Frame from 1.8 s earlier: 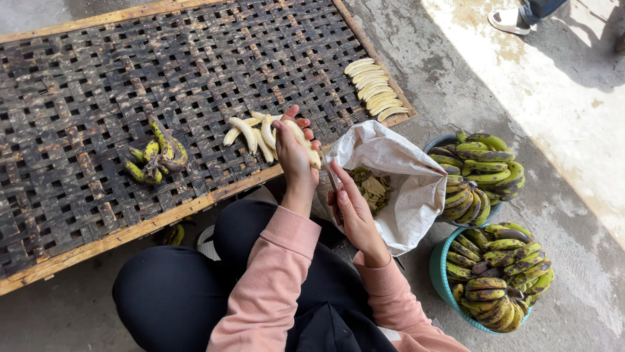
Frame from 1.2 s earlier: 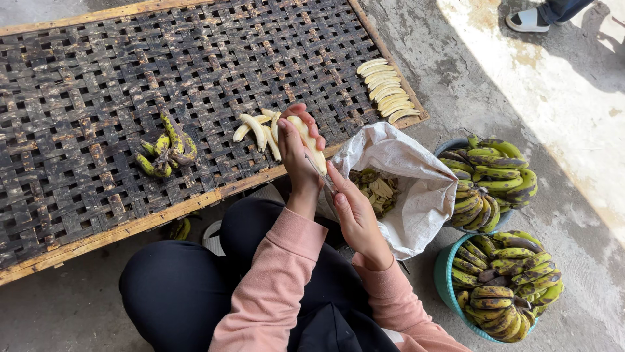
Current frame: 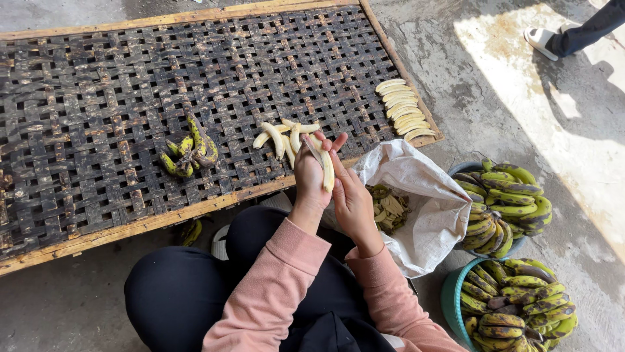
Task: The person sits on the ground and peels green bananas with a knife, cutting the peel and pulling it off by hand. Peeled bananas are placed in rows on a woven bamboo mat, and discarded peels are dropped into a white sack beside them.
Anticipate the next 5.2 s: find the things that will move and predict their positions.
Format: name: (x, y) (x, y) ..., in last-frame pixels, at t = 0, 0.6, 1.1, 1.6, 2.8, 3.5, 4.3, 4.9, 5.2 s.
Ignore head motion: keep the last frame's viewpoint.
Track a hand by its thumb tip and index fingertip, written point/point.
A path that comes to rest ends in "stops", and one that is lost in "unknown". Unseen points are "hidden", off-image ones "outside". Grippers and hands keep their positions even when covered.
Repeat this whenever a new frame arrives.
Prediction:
kitchen knife: (316, 154) (366, 155) (401, 156) (410, 168) (405, 177) (414, 168) (416, 210) (381, 176) (373, 176)
single banana: (210, 152) (210, 152) (210, 152) (202, 149) (384, 151) (410, 176) (357, 126) (375, 132) (369, 130)
small bunch of green bananas: (184, 154) (184, 154) (184, 154) (183, 153) (196, 152) stops
left hand: (309, 137)/(320, 139) (325, 137)/(336, 133) (297, 127)/(265, 110) (217, 150)/(217, 134) (392, 150)/(389, 131) (401, 174)/(409, 158) (357, 127)/(341, 109) (371, 135)/(375, 127) (365, 134)/(370, 126)
right hand: (335, 180)/(333, 152) (335, 171)/(336, 144) (400, 179)/(427, 153) (409, 190)/(432, 167) (403, 199)/(426, 170) (409, 189)/(421, 169) (424, 205)/(418, 205) (384, 194)/(397, 160) (378, 195)/(386, 162)

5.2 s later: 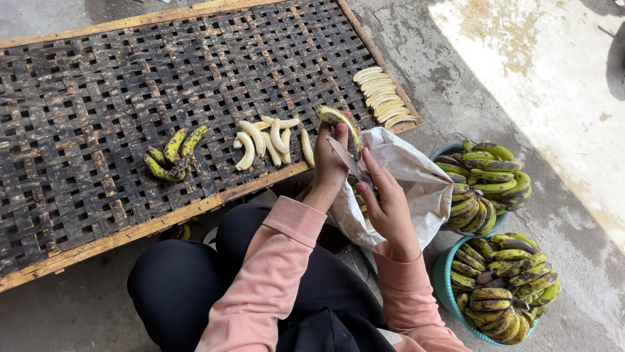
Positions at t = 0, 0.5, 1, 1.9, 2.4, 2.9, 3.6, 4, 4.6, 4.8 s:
kitchen knife: (353, 166) (398, 164) (411, 195) (429, 150) (446, 156) (417, 182) (425, 176) (431, 186) (440, 177) (414, 177)
single banana: (342, 120) (369, 150) (373, 160) (382, 150) (375, 136) (373, 150) (385, 163) (365, 149) (355, 135) (332, 134)
left hand: (342, 124)/(347, 117) (368, 139)/(380, 155) (384, 166)/(386, 162) (392, 162)/(385, 143) (381, 140)/(379, 125) (371, 144)/(370, 131) (401, 173)/(393, 158) (374, 138)/(372, 124) (355, 125)/(354, 108) (322, 115)/(326, 100)
right hand: (359, 184)/(364, 150) (397, 170)/(403, 143) (416, 194)/(429, 175) (405, 150)/(406, 145) (438, 148)/(429, 148) (402, 187)/(402, 180) (410, 174)/(401, 178) (417, 178)/(425, 175) (419, 176)/(419, 176) (397, 187)/(415, 168)

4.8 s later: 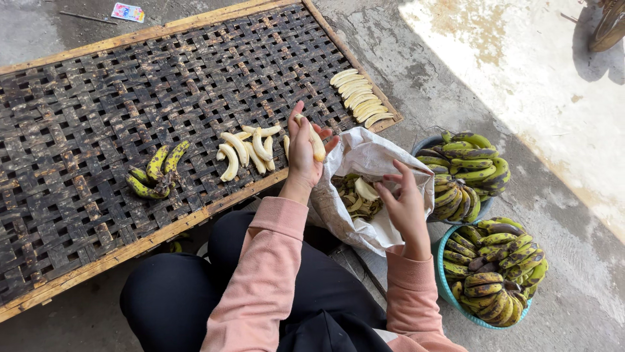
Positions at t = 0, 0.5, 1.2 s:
kitchen knife: (395, 172) (322, 180) (314, 167)
left hand: (301, 119)/(303, 105) (281, 117)/(298, 110) (286, 120)/(301, 117)
right hand: (381, 184)/(396, 163) (333, 195)/(334, 163) (329, 185)/(327, 157)

